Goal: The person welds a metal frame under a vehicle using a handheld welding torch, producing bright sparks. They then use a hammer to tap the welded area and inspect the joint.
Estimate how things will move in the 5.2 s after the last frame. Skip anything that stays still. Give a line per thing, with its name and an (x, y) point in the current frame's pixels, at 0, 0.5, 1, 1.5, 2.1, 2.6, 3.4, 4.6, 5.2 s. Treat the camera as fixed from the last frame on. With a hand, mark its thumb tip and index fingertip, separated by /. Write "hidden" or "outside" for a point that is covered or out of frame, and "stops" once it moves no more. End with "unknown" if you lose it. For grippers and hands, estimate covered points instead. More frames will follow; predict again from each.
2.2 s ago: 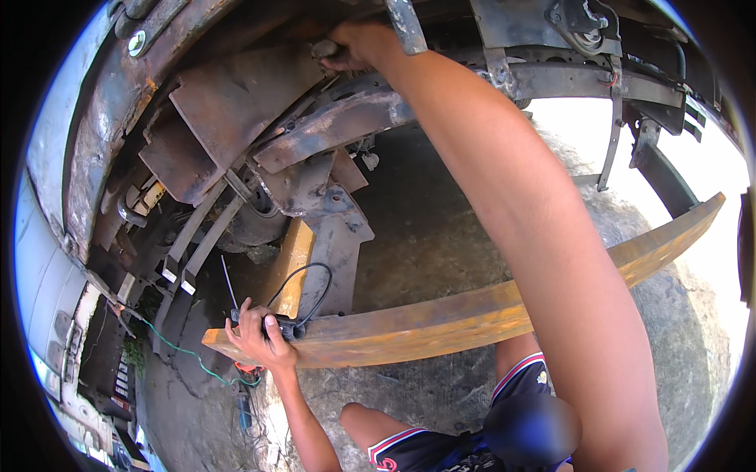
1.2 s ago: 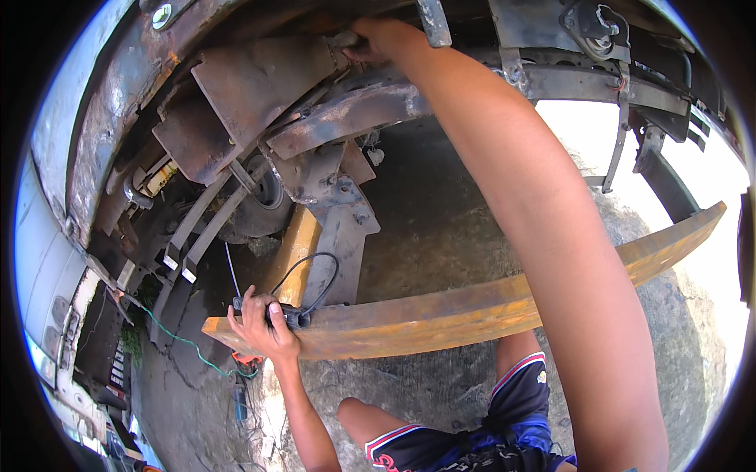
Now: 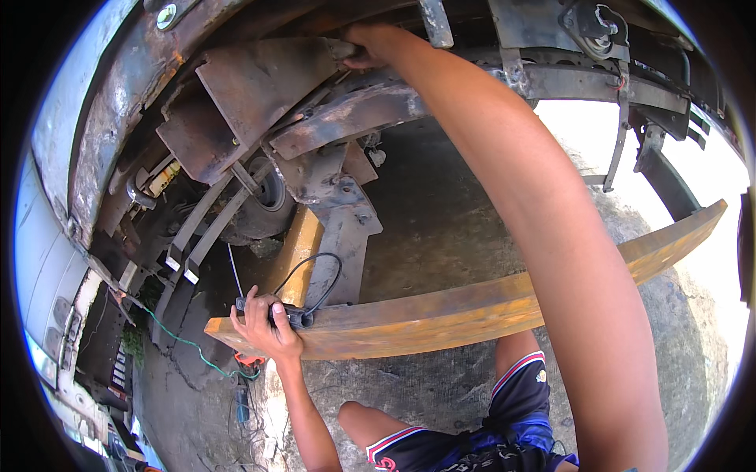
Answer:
wooden-handled hammer: (343, 51) (345, 51) (344, 49) (342, 35) (402, 53) (497, 113) (562, 272) (537, 269) (542, 276)
black welding electrode holder with rod: (273, 312) (273, 313) (269, 317) (273, 313) (274, 313) (266, 319) (261, 326) (273, 314) (274, 317)
left hand: (276, 302)/(278, 304) (274, 305)/(276, 305) (272, 309)/(273, 310) (277, 303)/(277, 304) (281, 303)/(277, 302) (268, 309)/(269, 309) (252, 320)/(255, 317) (269, 305)/(271, 308) (270, 309)/(272, 310)
right hand: (331, 45)/(332, 43) (354, 58)/(340, 51) (324, 40)/(330, 37) (339, 21)/(331, 29) (387, 35)/(376, 50) (543, 132)/(507, 144) (628, 321)/(600, 284) (603, 275)/(592, 243) (606, 286)/(601, 247)

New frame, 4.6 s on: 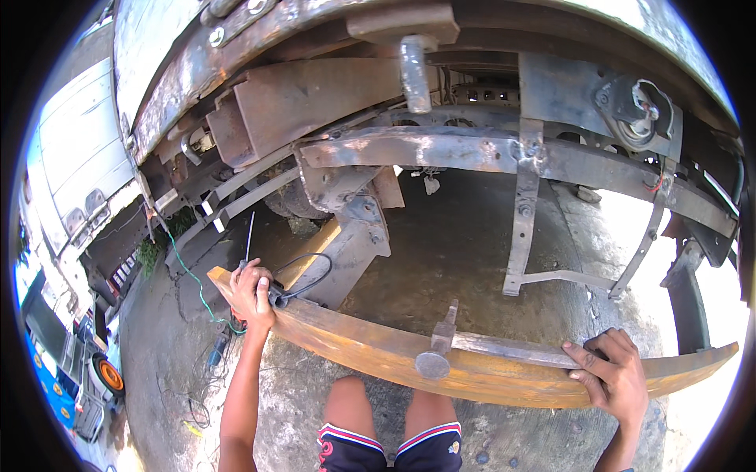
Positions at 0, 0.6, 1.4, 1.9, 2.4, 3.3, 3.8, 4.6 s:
wooden-handled hammer: (502, 349) (506, 357) (509, 351) (512, 350) (514, 349) (504, 352) (514, 353) (520, 343)
left hand: (263, 278)/(266, 281) (262, 282)/(266, 283) (273, 281)/(272, 283) (268, 281)/(270, 283) (269, 282)/(270, 283) (273, 286)/(274, 286) (276, 283)/(276, 284) (277, 287)/(282, 283)
right hand: (567, 382)/(568, 347) (563, 395)/(576, 354) (508, 390)/(549, 336) (503, 384)/(554, 339) (505, 380)/(555, 339) (500, 381)/(547, 345) (512, 381)/(548, 331) (520, 374)/(557, 326)

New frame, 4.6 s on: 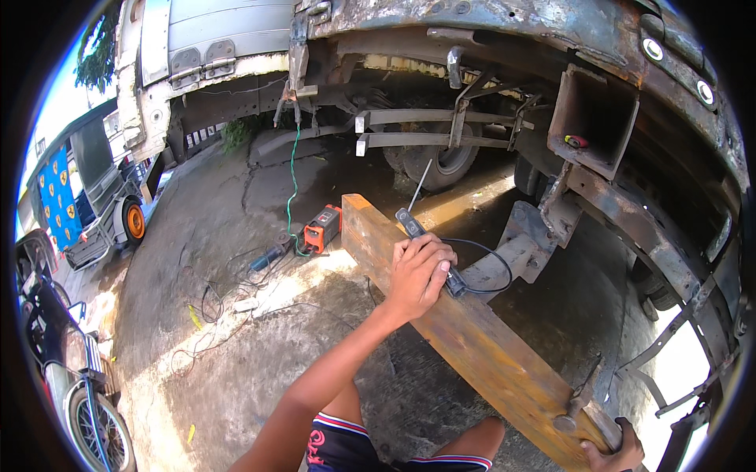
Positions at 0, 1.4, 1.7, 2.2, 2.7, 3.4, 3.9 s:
wooden-handled hammer: (597, 417) (617, 426) stops
black welding electrode holder with rod: (430, 253) (437, 252) (445, 249) (439, 248) (437, 247) (436, 247) (431, 244)
left hand: (447, 262)/(451, 260) (481, 294)/(459, 261) (487, 281)/(462, 262) (481, 287)/(463, 255) (482, 282)/(462, 253) (485, 280)/(461, 246) (478, 272)/(455, 244)
right hand: (585, 441)/(624, 417) (598, 450)/(627, 425) (601, 447)/(631, 421) stops

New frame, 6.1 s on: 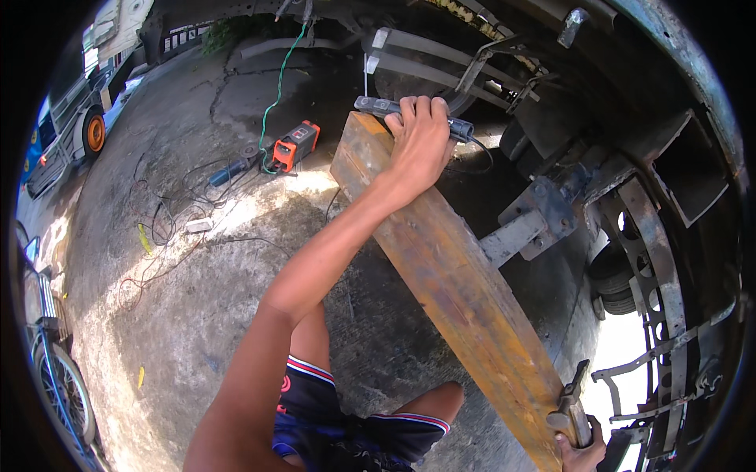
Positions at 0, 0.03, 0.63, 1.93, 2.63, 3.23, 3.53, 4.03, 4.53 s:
black welding electrode holder with rod: (413, 117) (414, 118) (398, 106) (409, 112) (415, 116) (413, 118) (415, 118) (437, 134) (448, 162)
left hand: (456, 142)/(441, 111) (452, 141)/(441, 110) (433, 120)/(422, 96) (457, 129)/(438, 109) (437, 131)/(440, 116) (439, 137)/(440, 119) (443, 136)/(441, 118) (447, 150)/(459, 134) (442, 171)/(452, 160)

